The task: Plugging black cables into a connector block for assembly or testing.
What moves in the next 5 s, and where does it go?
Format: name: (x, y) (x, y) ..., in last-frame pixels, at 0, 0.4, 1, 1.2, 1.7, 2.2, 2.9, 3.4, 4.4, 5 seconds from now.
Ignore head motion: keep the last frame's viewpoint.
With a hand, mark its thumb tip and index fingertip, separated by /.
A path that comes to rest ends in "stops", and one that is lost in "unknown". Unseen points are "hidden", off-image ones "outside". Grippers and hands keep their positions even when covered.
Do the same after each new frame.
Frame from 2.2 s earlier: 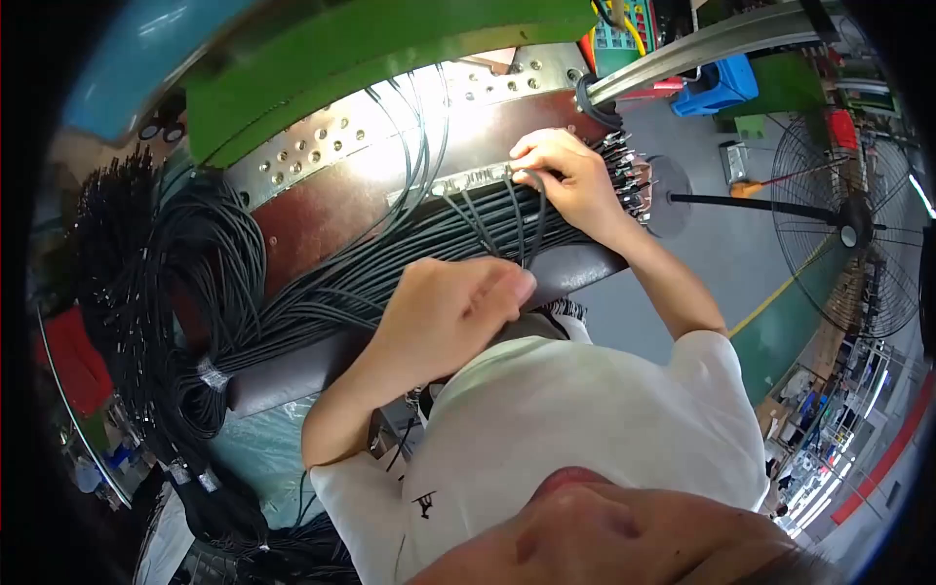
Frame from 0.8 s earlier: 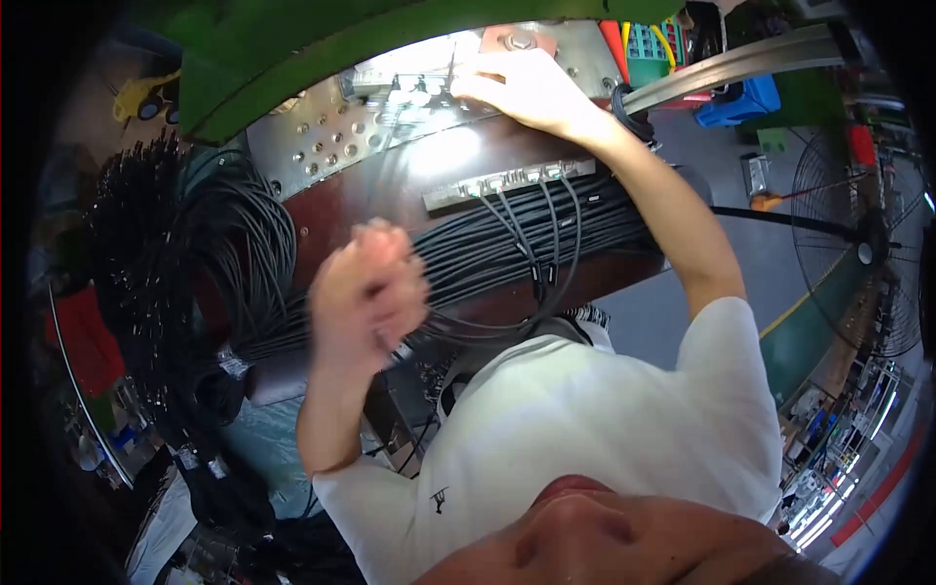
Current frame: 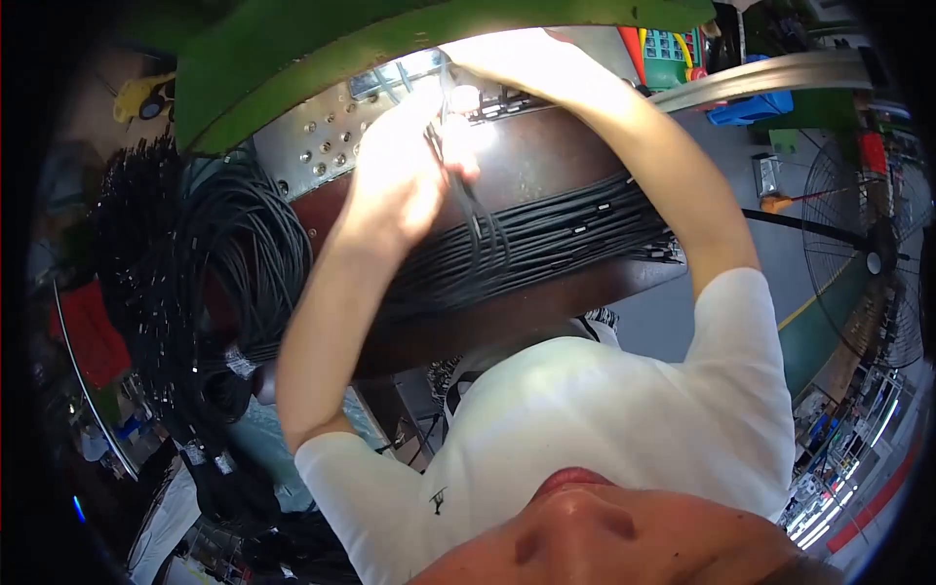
small bunch of black cables: (461, 183) (429, 141) (475, 157) stops
left hand: (436, 97)/(465, 114) (415, 49)/(416, 55) (399, 58)/(392, 47) (388, 68)/(377, 54) (387, 65)/(368, 60) (368, 73)/(351, 63) (397, 64)/(382, 50) (381, 79)/(353, 53) (404, 347)/(398, 339) (517, 386)/(530, 333)
right hand: (439, 53)/(426, 36) (493, 38)/(491, 28) (517, 51)/(520, 42) (510, 53)/(510, 41) (525, 51)/(520, 36) (519, 61)/(520, 39) (509, 51)/(513, 36) (502, 49)/(506, 34) (628, 270)/(623, 256) (661, 162)/(660, 136)

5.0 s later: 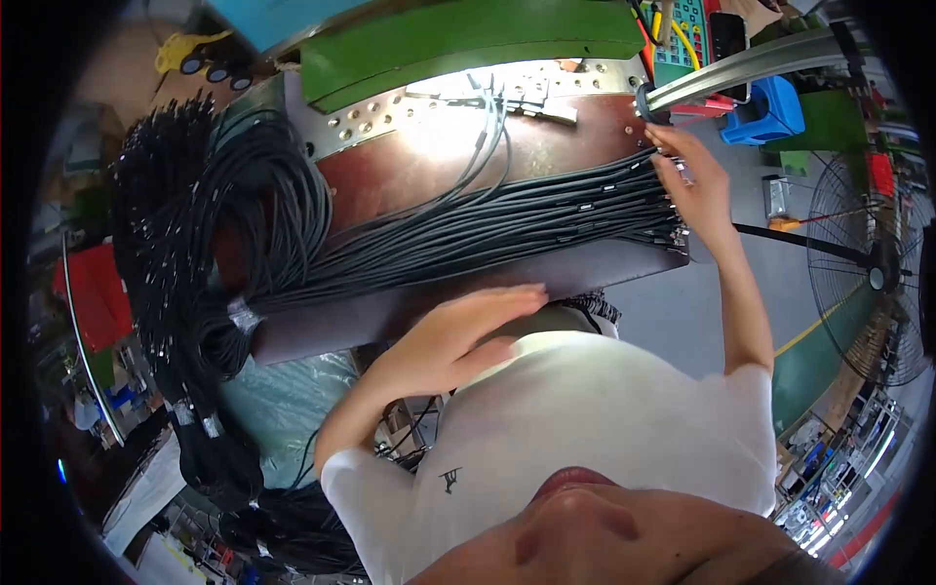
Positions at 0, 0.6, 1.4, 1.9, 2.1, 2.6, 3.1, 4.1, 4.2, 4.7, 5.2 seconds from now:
metal connector block bar: (490, 102) (490, 102) (490, 102) (483, 128) (524, 138) (542, 159) (539, 167) (544, 165) (546, 166) (545, 166) (522, 173)
small bunch of black cables: hidden hidden hidden (662, 211) (644, 225) (543, 218) (518, 219) (505, 233) (506, 235) (503, 233) (492, 225)
black plastic comb-shaped runner: (494, 97) (554, 96) hidden hidden hidden hidden hidden hidden hidden hidden hidden
left hand: (516, 353)/(533, 302) (332, 288)/(333, 250) (345, 282)/(343, 270) (667, 233)/(651, 239) (647, 242)/(653, 247) (554, 219)/(554, 217) (515, 205)/(543, 206) (519, 224)/(533, 244) (518, 224)/(534, 249) (514, 219)/(532, 233) (490, 221)/(528, 224)
right hand: (665, 154)/(665, 131) (607, 121)/(604, 104) (621, 184)/(625, 143) (538, 114)/(526, 101) (570, 139)/(560, 131) (554, 201)/(528, 205) (560, 171)/(554, 154) (539, 215)/(536, 208) (540, 217)/(536, 209) (543, 215)/(537, 201) (538, 180)/(537, 172)

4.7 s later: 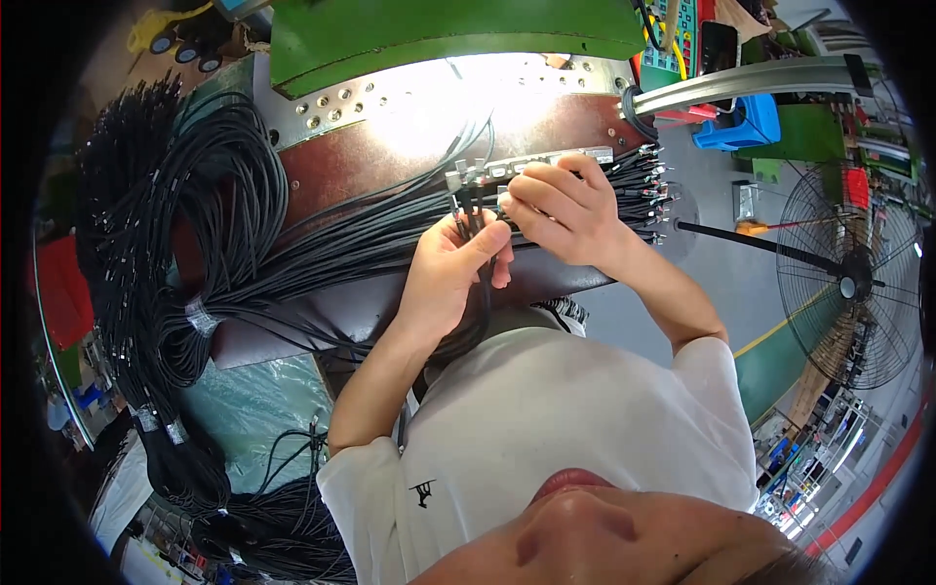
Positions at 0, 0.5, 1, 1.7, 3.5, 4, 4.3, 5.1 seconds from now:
metal connector block bar: (526, 164) (499, 169) (518, 164) (516, 164) (523, 165) (525, 166) (538, 161) (522, 168)
small bunch of black cables: (472, 135) (472, 135) (472, 135) (472, 135) (472, 135) (472, 135) (472, 135) (471, 94)
small bunch of black cables: (477, 231) (467, 225) (513, 238) (537, 235) (522, 222) (529, 221) (525, 210) (534, 236)
left hand: (489, 217)/(507, 232) (465, 219)/(504, 223) (464, 230)/(487, 208) (526, 196)/(509, 184) (529, 212)/(534, 241) (540, 206)/(544, 236) (560, 232)/(537, 259) (463, 21)/(499, 43)
right hand: (520, 214)/(515, 200) (514, 177)/(514, 169) (543, 171)/(543, 158) (542, 172)/(537, 164) (556, 171)/(574, 167) (567, 175)/(569, 168) (598, 174)/(594, 161) (529, 14)/(526, 3)

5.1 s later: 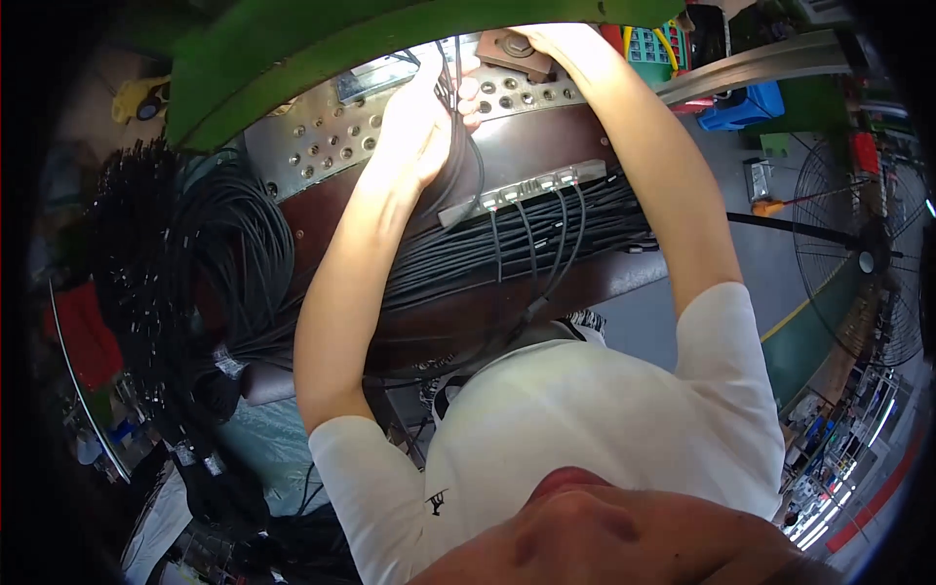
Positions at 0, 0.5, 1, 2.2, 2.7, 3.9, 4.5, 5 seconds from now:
metal connector block bar: hidden (403, 73) (462, 138) stops
metal connector block bar: (524, 190) (524, 190) (504, 200) hidden hidden hidden hidden hidden
small bunch of black cables: (456, 124) (415, 197) hidden hidden hidden hidden hidden hidden
small bunch of black cables: (538, 256) (538, 256) (535, 272) (442, 123) (433, 138) stops
black plastic comb-shaped runner: hidden (406, 85) (477, 143) stops
left hand: (435, 53)/(476, 68) (419, 187)/(446, 216) (300, 253)/(347, 270) (389, 64)/(388, 51) (386, 63)/(367, 50) (391, 71)/(371, 58) (382, 79)/(365, 69) (385, 78)/(365, 67)
right hand: (500, 34)/(496, 22) (450, 89)/(429, 76) (535, 194)/(523, 169) (477, 63)/(474, 46) (483, 60)/(481, 42) (497, 58)/(496, 41) (467, 52)/(468, 42) (493, 55)/(490, 39)

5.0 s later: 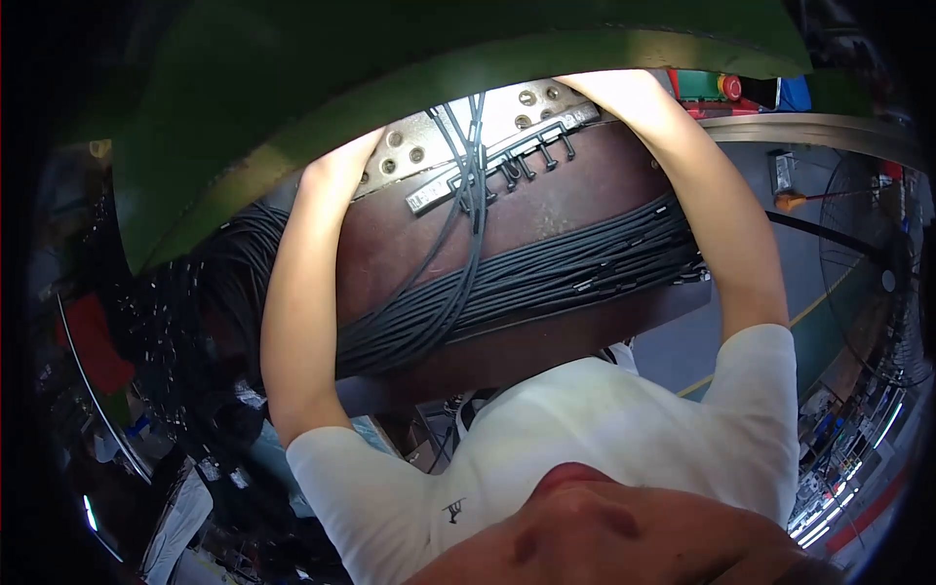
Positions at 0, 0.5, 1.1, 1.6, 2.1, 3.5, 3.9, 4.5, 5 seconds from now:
metal connector block bar: (500, 154) (500, 154) (500, 154) (500, 154) (500, 154) (500, 154) (500, 154) (534, 208) (522, 240)
small bunch of black cables: hidden hidden hidden hidden hidden hidden (681, 234) (518, 283) (508, 290)
left hand: (397, 79)/(373, 66) (390, 91)/(350, 53) (439, 399)/(435, 381) (418, 375)/(410, 362) (417, 367)/(410, 356) (484, 333)/(460, 310) (696, 264)/(688, 281) (525, 294)/(555, 301) (515, 310)/(541, 316)
right hand: (522, 48)/(518, 29) (491, 49)/(489, 26) (747, 246)/(751, 225) (646, 290)/(646, 276) (655, 282)/(656, 272) (660, 306)/(663, 290) (661, 314)/(654, 294) (559, 207)/(559, 179) (538, 232)/(529, 228)

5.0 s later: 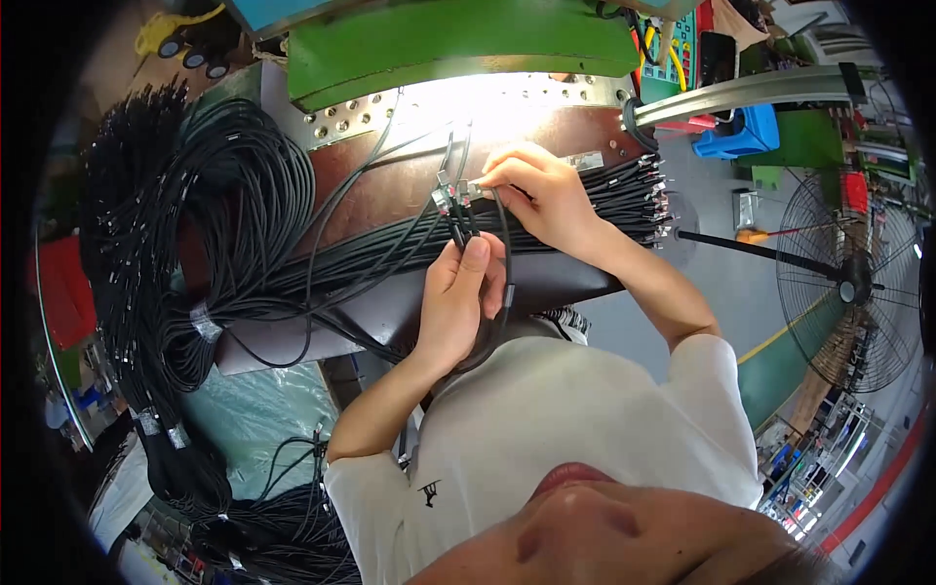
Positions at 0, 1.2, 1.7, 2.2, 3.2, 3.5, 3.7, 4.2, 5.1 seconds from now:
metal connector block bar: (490, 183) (510, 181) (502, 185) (508, 181) (526, 179) (526, 179) (526, 179) (526, 179) (511, 169)
metal connector block bar: hidden hidden hidden hidden hidden hidden (445, 39) (468, 116) (468, 116)
small bunch of black cables: (436, 154) (436, 154) (436, 154) (436, 154) (436, 154) (467, 110) (451, 145) (226, 216) hidden
small bunch of black cables: (472, 238) (479, 246) (516, 238) (530, 235) (542, 255) (542, 255) (542, 255) (542, 255) (536, 242)
left hand: (478, 239)/(501, 256) (466, 243)/(505, 258) (510, 239)/(537, 252) (493, 217)/(518, 242) (410, 44)/(429, 48) (465, 40)/(500, 63) (454, 108)/(483, 135) (158, 255)/(205, 258) (475, 190)/(498, 210)
right hand: (504, 186)/(497, 177) (526, 183)/(522, 173) (545, 183)/(540, 169) (556, 182)/(550, 170) (537, 72)/(531, 56) (491, 20)/(494, 8) (481, 47)/(479, 34) (514, 159)/(506, 117) (535, 189)/(532, 163)

